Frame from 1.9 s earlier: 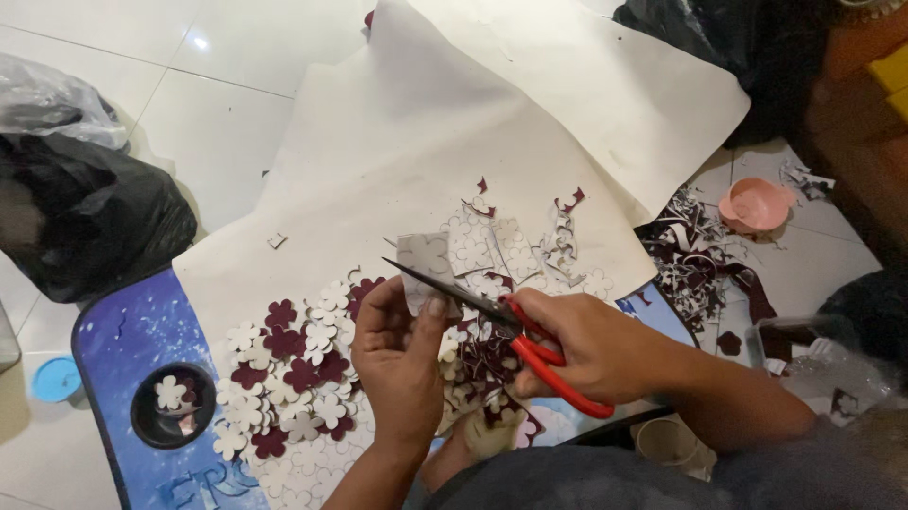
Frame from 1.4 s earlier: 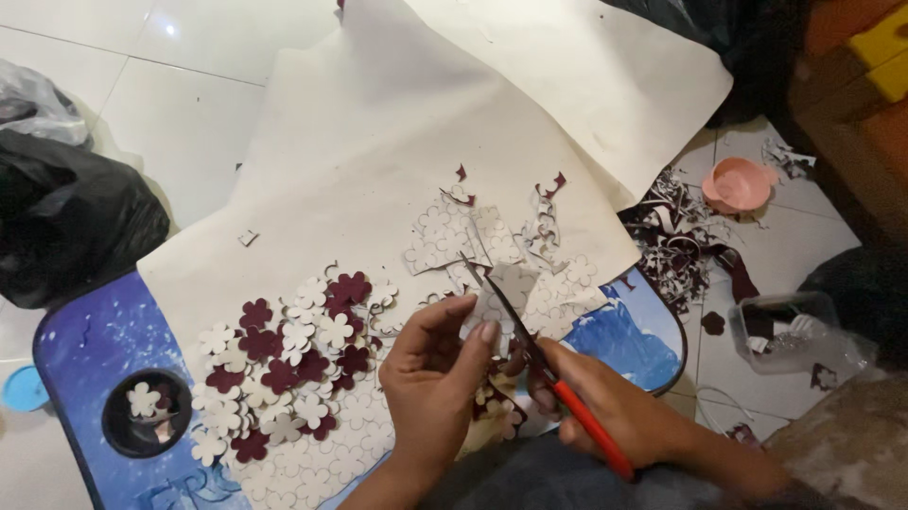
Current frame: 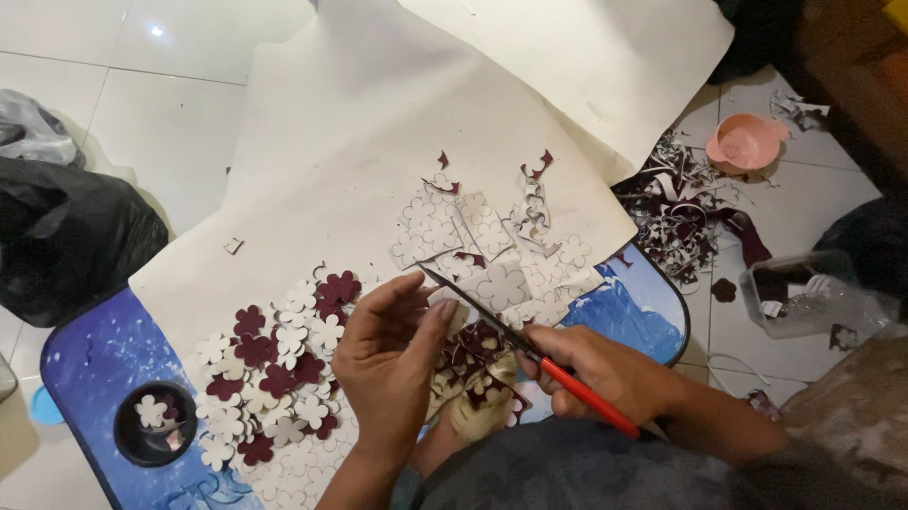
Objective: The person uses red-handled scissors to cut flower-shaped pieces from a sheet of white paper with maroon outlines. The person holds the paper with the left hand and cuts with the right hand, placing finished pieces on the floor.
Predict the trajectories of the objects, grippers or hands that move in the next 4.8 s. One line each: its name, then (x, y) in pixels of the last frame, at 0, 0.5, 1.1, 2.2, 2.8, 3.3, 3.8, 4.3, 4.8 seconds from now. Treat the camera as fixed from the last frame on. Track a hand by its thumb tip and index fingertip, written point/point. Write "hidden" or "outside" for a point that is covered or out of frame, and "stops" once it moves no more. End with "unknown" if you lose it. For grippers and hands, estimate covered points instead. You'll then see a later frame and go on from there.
white paper flower cutout: (451, 305) (458, 303) (482, 298) (489, 304) (479, 304) (464, 310) (475, 312) (464, 308) (456, 304)
left hand: (440, 307)/(420, 277) (430, 306)/(409, 278) (476, 324)/(457, 298) (483, 328)/(467, 298) (466, 323)/(449, 295) (442, 313)/(422, 286) (477, 323)/(441, 272) (462, 318)/(416, 262) (447, 313)/(400, 261)
right hand: (566, 399)/(545, 380) (546, 398)/(549, 383) (560, 395)/(501, 324) (551, 390)/(522, 356) (562, 390)/(533, 365) (570, 399)/(552, 379) (554, 407)/(513, 348) (572, 401)/(546, 374) (574, 407)/(552, 378)

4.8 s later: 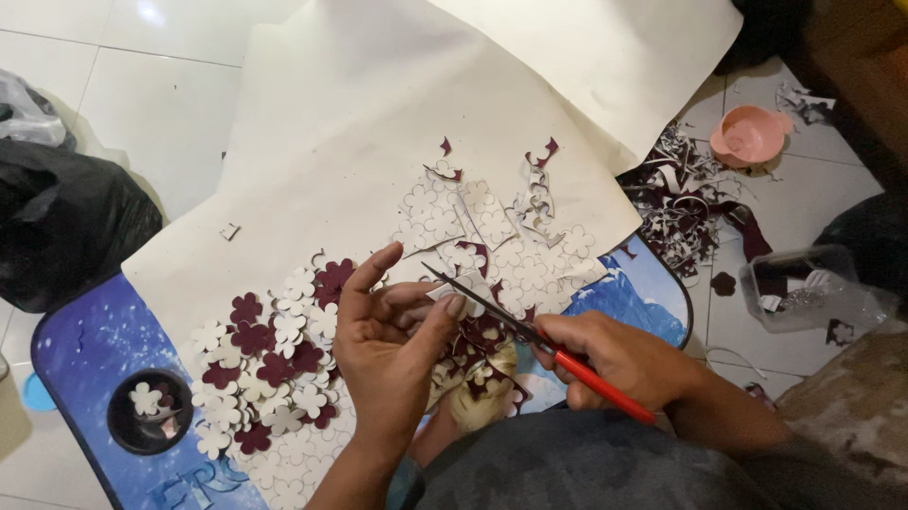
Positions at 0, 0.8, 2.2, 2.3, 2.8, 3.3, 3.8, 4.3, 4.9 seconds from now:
white paper flower cutout: (457, 295) (482, 299) (485, 298) (485, 298) (493, 311) (483, 308) (469, 306) (469, 304) (456, 299)
left hand: (447, 303)/(400, 250) (478, 318)/(456, 289) (498, 315)/(484, 303) (489, 311)/(475, 293) (489, 318)/(478, 293) (472, 311)/(458, 283) (453, 304)/(435, 277) (471, 310)/(437, 264) (458, 308)/(420, 256)
right hand: (575, 399)/(552, 370) (573, 383)/(501, 341) (562, 393)/(506, 345) (556, 395)/(519, 355) (561, 386)/(501, 316) (571, 385)/(528, 361) (573, 391)/(547, 367) (559, 388)/(521, 354) (570, 396)/(544, 367)

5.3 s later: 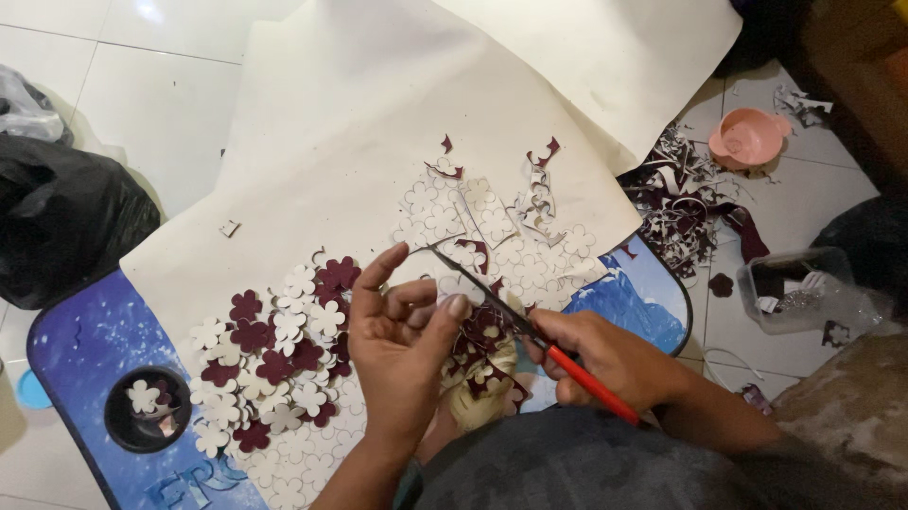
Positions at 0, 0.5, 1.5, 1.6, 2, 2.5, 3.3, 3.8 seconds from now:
white paper flower cutout: (458, 290) (469, 296) (477, 300) (479, 301) (484, 301) (481, 308) (471, 306) (460, 298)
left hand: (455, 301)/(409, 249) (465, 308)/(419, 250) (475, 313)/(439, 262) (485, 318)/(457, 274) (492, 314)/(475, 299) (486, 313)/(472, 288) (469, 314)/(439, 269) (455, 306)/(425, 263)
right hand: (563, 387)/(547, 366) (552, 395)/(529, 358) (563, 389)/(498, 336) (550, 388)/(493, 322) (551, 391)/(490, 312) (544, 384)/(495, 321) (553, 380)/(532, 361) (563, 388)/(549, 366)

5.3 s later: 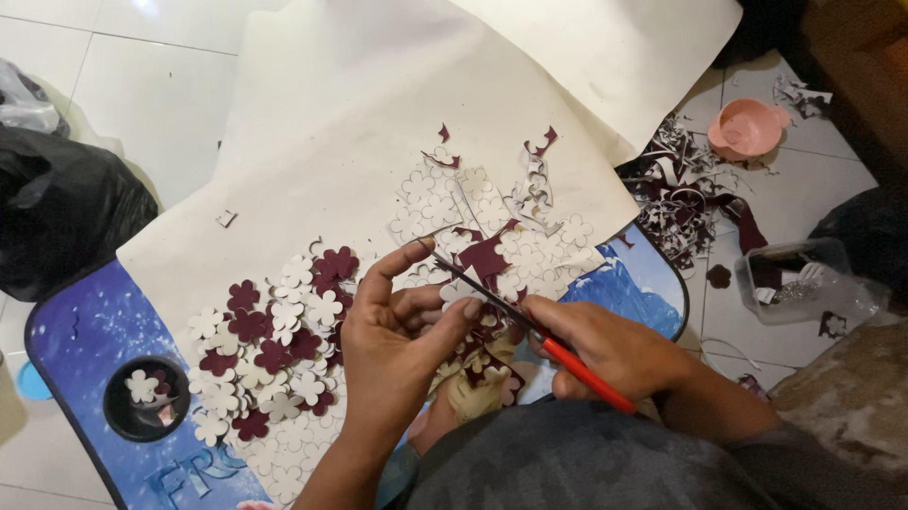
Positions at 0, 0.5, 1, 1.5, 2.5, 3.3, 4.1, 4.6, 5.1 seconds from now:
white paper flower cutout: (460, 293) (459, 290) (463, 284) (466, 295) (473, 295) (478, 289) (481, 302) (469, 299) (474, 304)
left hand: (469, 308)/(428, 247) (464, 306)/(423, 242) (460, 298)/(409, 235) (465, 306)/(408, 233) (465, 304)/(417, 236) (487, 306)/(465, 281) (482, 309)/(456, 272) (464, 307)/(434, 262) (470, 307)/(441, 269)
right hand: (555, 386)/(516, 334) (565, 386)/(536, 351) (566, 375)/(531, 349) (576, 387)/(514, 331) (562, 382)/(508, 340) (547, 378)/(479, 315) (558, 378)/(504, 335) (558, 381)/(527, 354) (526, 383)/(504, 326)

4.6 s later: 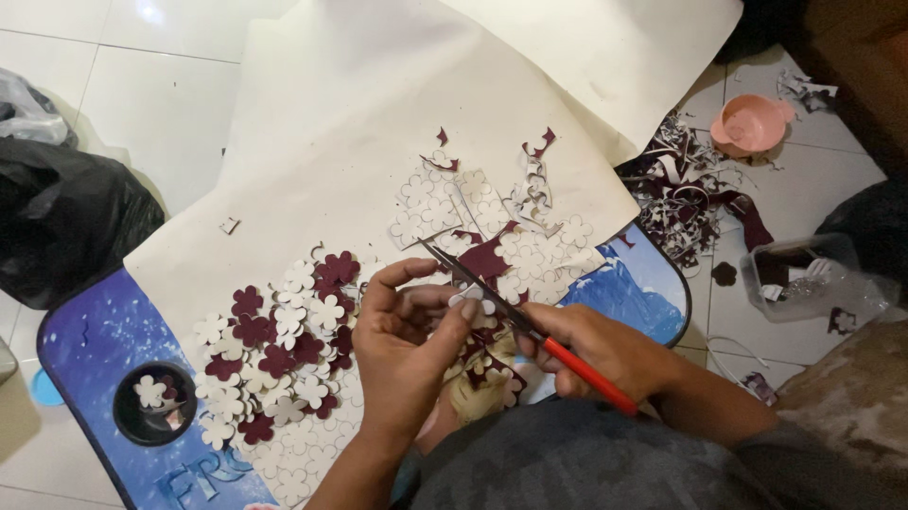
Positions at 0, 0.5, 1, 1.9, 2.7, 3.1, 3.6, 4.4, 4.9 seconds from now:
white paper flower cutout: (471, 300) (476, 305) (469, 302) (459, 302) (447, 300) (447, 297) (473, 302) (480, 294) (485, 302)
left hand: (466, 308)/(435, 264) (472, 308)/(442, 271) (465, 306)/(432, 261) (471, 311)/(431, 258) (445, 301)/(398, 249) (439, 297)/(398, 248) (473, 313)/(437, 264) (485, 308)/(468, 286) (491, 318)/(472, 285)
right hand: (559, 382)/(530, 355) (529, 383)/(507, 326) (526, 392)/(531, 353) (536, 385)/(514, 339) (565, 393)/(538, 360) (562, 398)/(538, 361) (564, 386)/(500, 337) (557, 380)/(486, 329) (560, 379)/(521, 341)

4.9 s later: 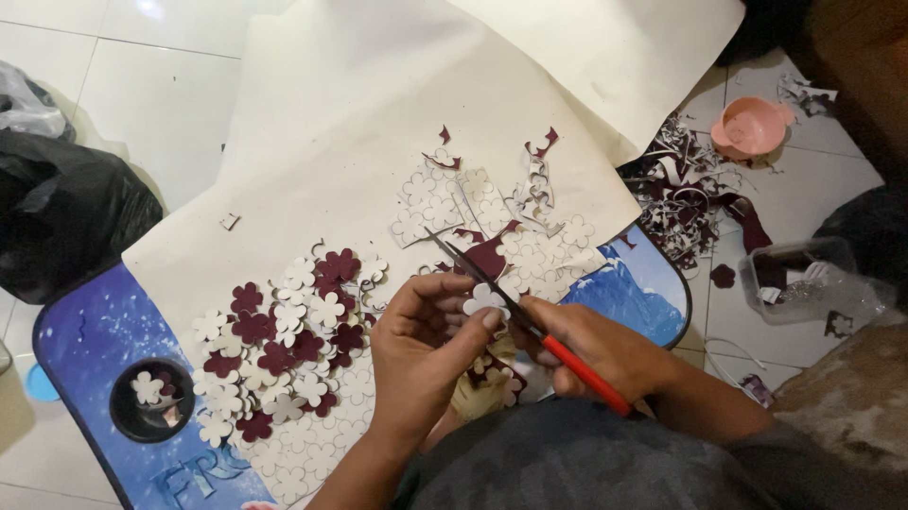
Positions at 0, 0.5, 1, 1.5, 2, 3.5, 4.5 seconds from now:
red-handled scissors: (524, 320) (524, 320) (543, 297) (542, 299) (535, 304) (528, 310) (529, 319)
maroon and white paper piece: (485, 258) (485, 258) (485, 258) (458, 254) (429, 251) (464, 277) (460, 283)
left hand: (491, 317)/(472, 285) (472, 309)/(464, 286) (474, 277)/(450, 237) (495, 287)/(492, 258) (420, 268)/(391, 236) (462, 294)/(437, 264) (464, 296)/(427, 253)
right hand: (561, 379)/(520, 341) (556, 377)/(528, 346) (572, 349)/(546, 333) (570, 353)/(544, 334) (563, 362)/(527, 333) (559, 364)/(532, 342) (562, 374)/(507, 328)

